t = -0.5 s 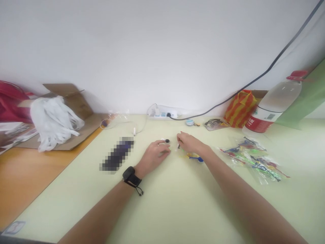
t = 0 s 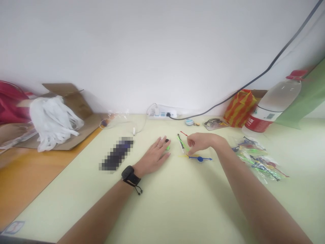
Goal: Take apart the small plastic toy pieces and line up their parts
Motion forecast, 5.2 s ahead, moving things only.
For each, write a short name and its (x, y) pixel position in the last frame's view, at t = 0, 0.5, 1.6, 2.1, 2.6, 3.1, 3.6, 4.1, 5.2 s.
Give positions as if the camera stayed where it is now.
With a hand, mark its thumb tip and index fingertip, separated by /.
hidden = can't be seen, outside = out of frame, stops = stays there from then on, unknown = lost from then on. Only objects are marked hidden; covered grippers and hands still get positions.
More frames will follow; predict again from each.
yellow plastic disc: (190, 155) (188, 147) (165, 141) (167, 158) (164, 153) (161, 149) hidden hidden (160, 149)
yellow plastic stick: (184, 156) (187, 150) (166, 145) (176, 136) (183, 140) hidden hidden hidden (174, 153)
blue plastic disc: (200, 159) (200, 159) (200, 159) (200, 159) (202, 157) (184, 143) (166, 143) (169, 156) (163, 152)
blue plastic stick: (194, 158) (194, 158) (194, 158) (194, 158) (195, 157) (189, 147) (169, 150) (175, 136) (172, 150)
black plastic stick: (181, 143) (181, 143) (181, 143) (181, 143) (181, 143) hidden hidden hidden (169, 150)
white plastic stick: (183, 150) (183, 150) (183, 150) (183, 150) (183, 150) (183, 150) (183, 150) (183, 150) (173, 152)
left hand: (169, 155)/(172, 142) (168, 150)/(172, 139) (166, 145)/(166, 140) (168, 158)/(166, 158) (164, 152)/(168, 141) (165, 150)/(168, 138) (167, 147)/(170, 144) (170, 158)/(170, 156) (166, 156)/(161, 137)
right hand: (189, 154)/(191, 147) (191, 149)/(192, 147) (166, 143)/(166, 141) (177, 141)/(173, 137) (202, 163)/(199, 155) (181, 142)/(184, 143) (168, 146)/(167, 143) (175, 141)/(171, 138) (174, 146)/(172, 145)

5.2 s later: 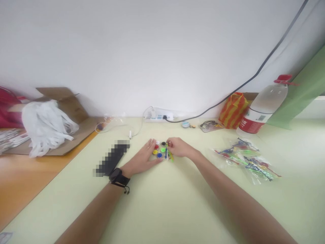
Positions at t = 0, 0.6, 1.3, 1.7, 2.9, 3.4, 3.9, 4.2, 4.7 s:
black plastic stick: (166, 153) (164, 149) (164, 147) hidden hidden hidden hidden (165, 144) hidden
white plastic stick: (169, 156) (166, 153) (166, 150) hidden hidden hidden hidden hidden hidden
left hand: (162, 160)/(157, 140) (164, 160)/(158, 138) (164, 157)/(160, 140) (166, 157)/(160, 141) (164, 155)/(160, 143) (164, 155)/(161, 143) (164, 155)/(159, 142) (164, 154)/(158, 141) (177, 153)/(179, 146)
right hand: (170, 149)/(168, 149) (168, 146)/(164, 141) (168, 144)/(165, 139) (167, 146)/(162, 143) (165, 146)/(158, 146) (165, 147)/(161, 146) (165, 147)/(161, 146) (172, 142)/(168, 140) (230, 155)/(228, 148)

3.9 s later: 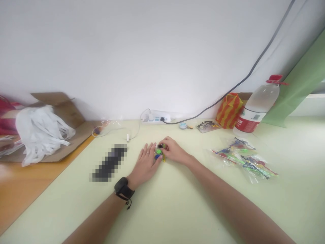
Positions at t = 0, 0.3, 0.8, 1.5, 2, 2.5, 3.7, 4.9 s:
clear plastic bag: hidden (224, 155) (224, 156) (189, 142) (190, 137) (191, 127) hidden hidden
red plastic disc: hidden hidden hidden (187, 153) (186, 154) (186, 154) (186, 152) (176, 131)
red plastic stick: hidden hidden hidden (183, 158) (182, 159) (181, 150) (189, 157) (179, 130)
blue plastic disc: hidden hidden hidden (188, 140) (188, 137) hidden (194, 156) (194, 156)
blue plastic stick: hidden hidden hidden (190, 146) (189, 144) (198, 158) stops
black plastic disc: hidden hidden hidden hidden (186, 133) (198, 153) stops
yellow plastic disc: hidden hidden hidden hidden (192, 133) (197, 147) stops
left hand: (162, 157)/(157, 144) (162, 157)/(156, 143) (175, 155)/(176, 148) (193, 137)/(191, 134) (188, 127)/(185, 130) (184, 124)/(183, 124) (187, 148)/(186, 148) (175, 135)/(178, 130)
right hand: (163, 149)/(159, 148) (170, 144)/(166, 142) (227, 155)/(225, 148) (194, 133)/(196, 130) (196, 126)/(198, 128) (197, 122)/(200, 121) (194, 154)/(189, 154) (177, 134)/(176, 134)

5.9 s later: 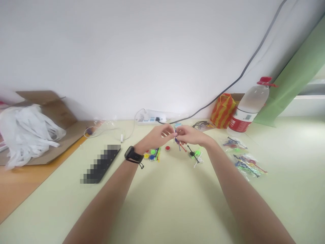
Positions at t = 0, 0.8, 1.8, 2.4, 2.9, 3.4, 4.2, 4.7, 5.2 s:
blue plastic disc: (176, 138) (174, 149) (172, 146) stops
blue plastic stick: (179, 145) (182, 151) (179, 153) stops
black plastic disc: (192, 154) (192, 154) (179, 133) (174, 143) (169, 154) (168, 153) (165, 151) stops
black plastic stick: (189, 148) (189, 148) (180, 127) (182, 135) (184, 146) stops
green plastic disc: (198, 153) (198, 153) (198, 153) (198, 153) (198, 153) (194, 146) (170, 161) (174, 161) (170, 121)
green plastic stick: (196, 163) (196, 163) (196, 163) (196, 163) (196, 163) (196, 163) (196, 163) (179, 162) (174, 128)
left hand: (177, 136)/(175, 136) (177, 154)/(178, 153) (178, 136)/(181, 133) (176, 149)/(176, 147) (172, 160)/(172, 154) (170, 153)/(171, 148) (173, 142)/(170, 141) (161, 144)/(161, 146) (171, 126)/(171, 122)
right hand: (178, 142)/(178, 139) (180, 146)/(180, 143) (180, 137)/(181, 135) (177, 137)/(177, 133) (197, 152)/(192, 149) (198, 151)/(195, 149) (177, 145)/(175, 144) (175, 159)/(177, 160) (171, 123)/(174, 127)

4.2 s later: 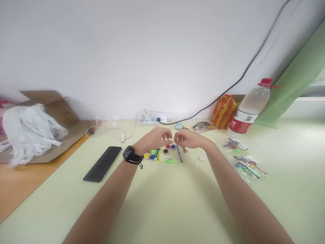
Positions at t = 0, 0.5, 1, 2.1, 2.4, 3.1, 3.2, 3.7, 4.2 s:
green plastic disc: (171, 161) (174, 161) (171, 121) (171, 141) (172, 154) (172, 150) stops
green plastic stick: (166, 162) (179, 162) (174, 128) (178, 136) (184, 151) stops
white plastic disc: (202, 159) (202, 159) (202, 159) (202, 159) (202, 159) (197, 148) (195, 145) (181, 136) (171, 128)
white plastic stick: (198, 161) (198, 161) (198, 161) (198, 161) (198, 161) (191, 148) (189, 144) (180, 135) (173, 128)
left hand: (173, 142)/(171, 142) (162, 144)/(162, 146) (172, 127)/(172, 122) (172, 145)/(172, 142) (172, 159)/(172, 156) (173, 156)/(176, 149) (171, 156)/(175, 146) (173, 150)/(173, 140) (173, 132)/(176, 129)
right hand: (178, 145)/(176, 144) (175, 159)/(178, 160) (172, 123)/(174, 127) (178, 139)/(174, 137) (196, 150)/(192, 146) (199, 152)/(200, 148) (196, 149)/(197, 146) (180, 142)/(179, 137) (173, 128)/(171, 128)

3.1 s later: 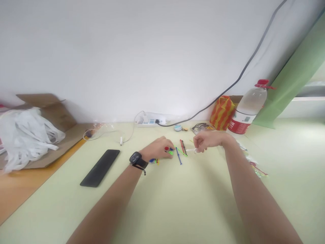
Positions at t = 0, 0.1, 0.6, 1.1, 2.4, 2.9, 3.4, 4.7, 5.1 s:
white plastic disc: (196, 150) (194, 147) (179, 138) (169, 131) (169, 162) (169, 164) (164, 160) (164, 158) hidden
white plastic stick: (190, 150) (188, 146) (178, 137) (171, 130) (181, 146) stops
yellow plastic disc: hidden hidden hidden hidden hidden (196, 134) (189, 130) (173, 131) (176, 157)
yellow plastic stick: hidden hidden (201, 147) hidden (199, 136) (198, 134) (186, 128) (175, 127) (179, 140)
left hand: (172, 158)/(175, 151) (170, 158)/(174, 148) (172, 153)/(172, 142) (172, 134)/(175, 131) (168, 166)/(171, 164) (168, 166)/(172, 165) (168, 163)/(171, 153) (176, 135)/(177, 132) (178, 161)/(178, 159)
right hand: (198, 154)/(199, 150) (196, 151)/(196, 147) (178, 144)/(178, 139) (172, 130)/(170, 130) (198, 145)/(197, 142) (197, 140)/(195, 140) (190, 134)/(191, 136) (174, 133)/(173, 131) (180, 145)/(178, 142)

